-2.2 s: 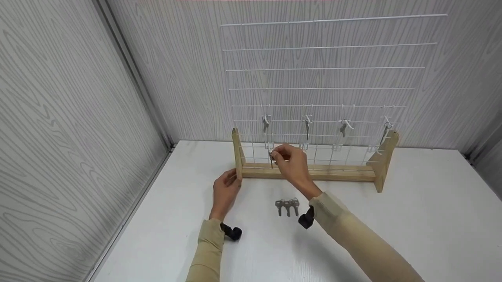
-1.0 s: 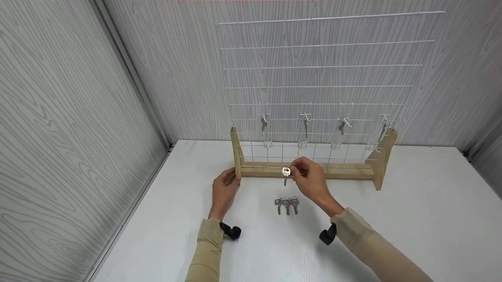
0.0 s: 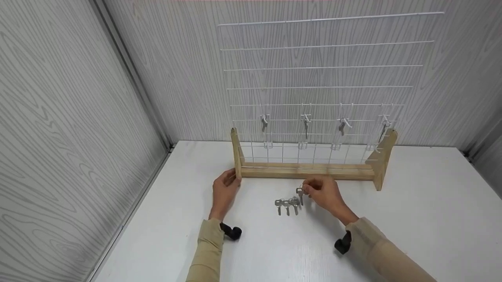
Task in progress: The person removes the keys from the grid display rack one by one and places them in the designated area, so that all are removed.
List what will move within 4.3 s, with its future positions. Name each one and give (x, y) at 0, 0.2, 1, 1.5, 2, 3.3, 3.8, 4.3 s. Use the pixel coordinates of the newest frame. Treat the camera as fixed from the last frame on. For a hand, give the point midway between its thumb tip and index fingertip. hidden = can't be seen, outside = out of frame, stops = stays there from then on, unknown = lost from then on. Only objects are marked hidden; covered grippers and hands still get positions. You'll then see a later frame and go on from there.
silver key with ring: (300, 195) (301, 198) (302, 205) stops
right hand: (300, 183) (300, 186) (300, 191) (304, 185) (315, 175) (379, 124) (391, 117) (387, 121)

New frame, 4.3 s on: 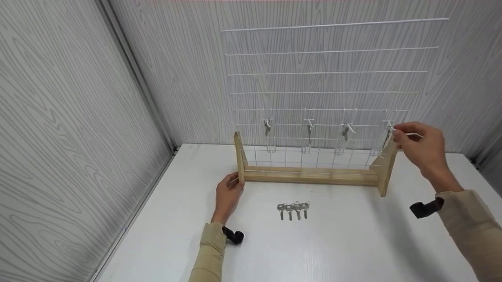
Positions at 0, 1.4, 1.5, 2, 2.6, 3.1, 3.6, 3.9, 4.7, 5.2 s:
silver key with ring: (387, 138) (393, 140) (393, 141) (386, 148) (361, 161) (346, 168) (332, 184) (325, 192) (314, 208) (313, 210)
right hand: (391, 127) (395, 130) (396, 130) (388, 136) (362, 149) (346, 157) (331, 171) (325, 178) (313, 195) (313, 197)

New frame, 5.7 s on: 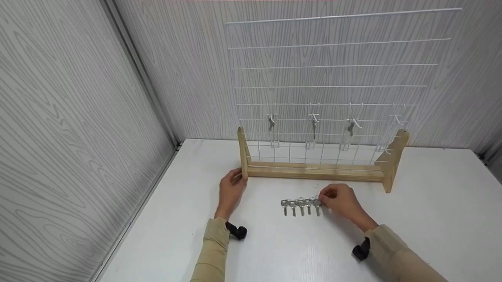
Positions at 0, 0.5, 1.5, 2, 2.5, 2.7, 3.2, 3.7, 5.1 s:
silver key with ring: (350, 128) (350, 128) (350, 128) (350, 128) (350, 128) (350, 128) (351, 129) (354, 130) (361, 134)
right hand: (317, 193) (322, 185) (345, 144) (351, 127) (352, 120) (351, 120) (352, 119) (355, 119) (363, 124)

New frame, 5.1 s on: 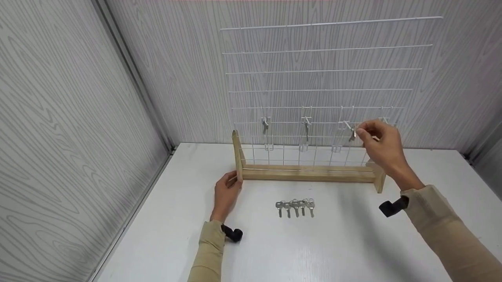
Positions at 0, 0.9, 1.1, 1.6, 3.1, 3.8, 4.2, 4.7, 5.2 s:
silver key with ring: (352, 136) (350, 154) (346, 158) (337, 174) (319, 205) stops
right hand: (354, 127) (349, 143) (346, 148) (337, 163) (319, 193) (318, 196) (317, 196) (318, 195) (317, 187)

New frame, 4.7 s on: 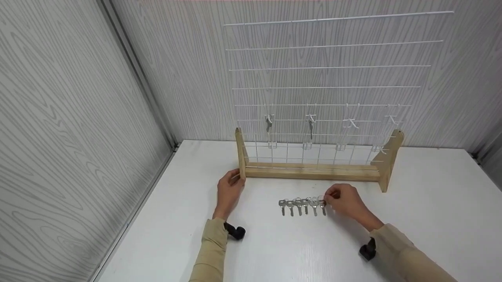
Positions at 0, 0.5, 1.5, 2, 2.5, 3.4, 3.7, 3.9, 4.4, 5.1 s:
right hand: (322, 193) (321, 186) (320, 158) (316, 140) (313, 125) (310, 116) stops

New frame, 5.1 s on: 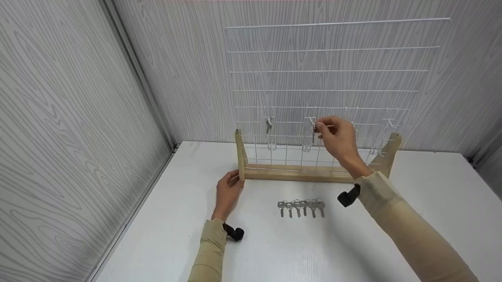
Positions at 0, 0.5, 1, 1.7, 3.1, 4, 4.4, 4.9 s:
silver key with ring: (314, 133) (315, 134) (319, 139) (323, 148) (329, 175) (329, 186) (329, 191) (330, 195)
right hand: (313, 121) (315, 123) (319, 127) (323, 135) (328, 160) (327, 171) (327, 176) (327, 182)

